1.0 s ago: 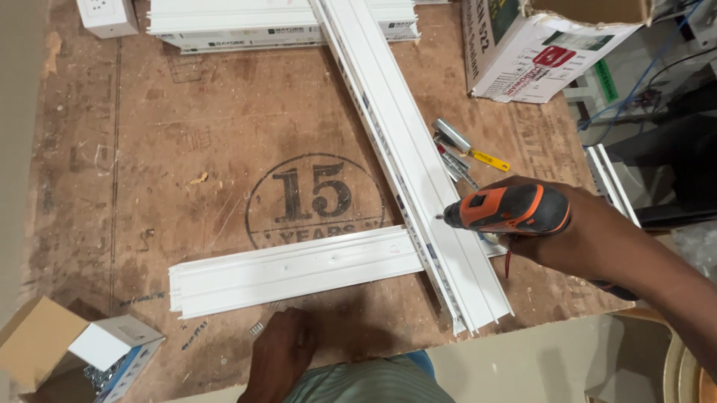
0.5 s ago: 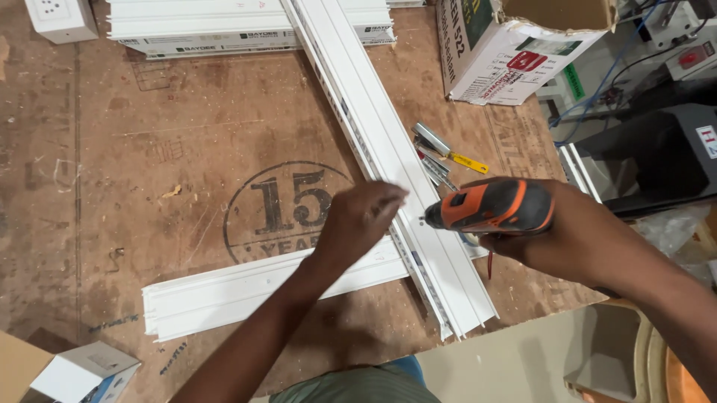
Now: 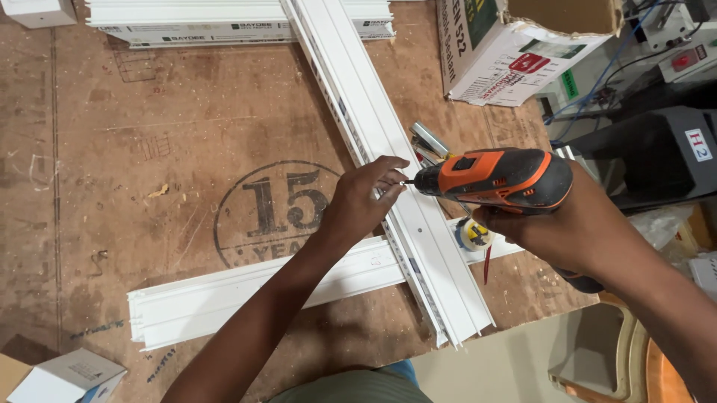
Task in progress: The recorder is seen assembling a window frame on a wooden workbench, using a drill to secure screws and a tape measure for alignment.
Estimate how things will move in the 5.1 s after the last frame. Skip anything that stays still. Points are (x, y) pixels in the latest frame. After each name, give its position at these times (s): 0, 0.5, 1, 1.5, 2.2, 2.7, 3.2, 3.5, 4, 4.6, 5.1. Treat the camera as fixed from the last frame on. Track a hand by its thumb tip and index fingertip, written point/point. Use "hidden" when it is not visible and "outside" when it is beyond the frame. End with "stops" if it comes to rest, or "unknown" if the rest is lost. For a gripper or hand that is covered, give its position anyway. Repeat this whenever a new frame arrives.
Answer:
orange and black cordless drill: (499, 180) (486, 178) (480, 164) (475, 164) (481, 141) (479, 136) (472, 141) stops
left hand: (403, 188)/(406, 163) (398, 191)/(412, 166) (382, 198)/(410, 150) (383, 202)/(407, 153) (517, 149)/(517, 113) (522, 155)/(512, 139) (516, 152)/(506, 138) (515, 153)/(507, 137) (516, 153)/(510, 135) (512, 148)/(504, 132) (512, 149)/(503, 134)
right hand: (476, 219)/(467, 181) (464, 216)/(455, 180) (462, 205)/(445, 166) (459, 205)/(441, 168) (462, 199)/(467, 166) (453, 195)/(464, 164) (459, 199)/(471, 164) (455, 196)/(467, 171) stops

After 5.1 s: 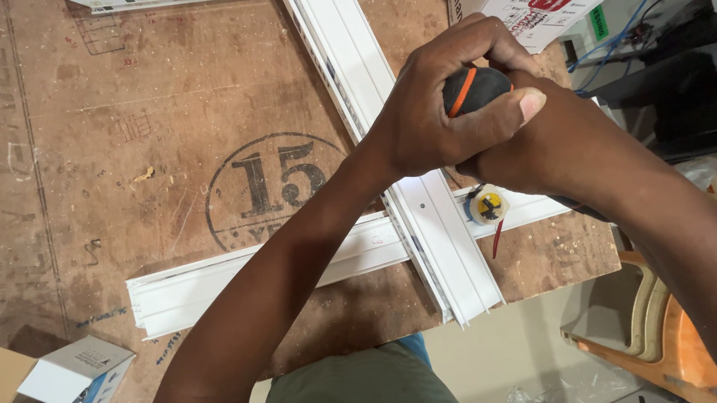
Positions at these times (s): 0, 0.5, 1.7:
orange and black cordless drill: (477, 94) (476, 93) (476, 123)
left hand: (529, 106)/(518, 86) (528, 108)/(512, 87) (384, 109)/(376, 90)
right hand: (464, 161)/(473, 134) (463, 163)/(477, 128) (472, 175)/(463, 138)

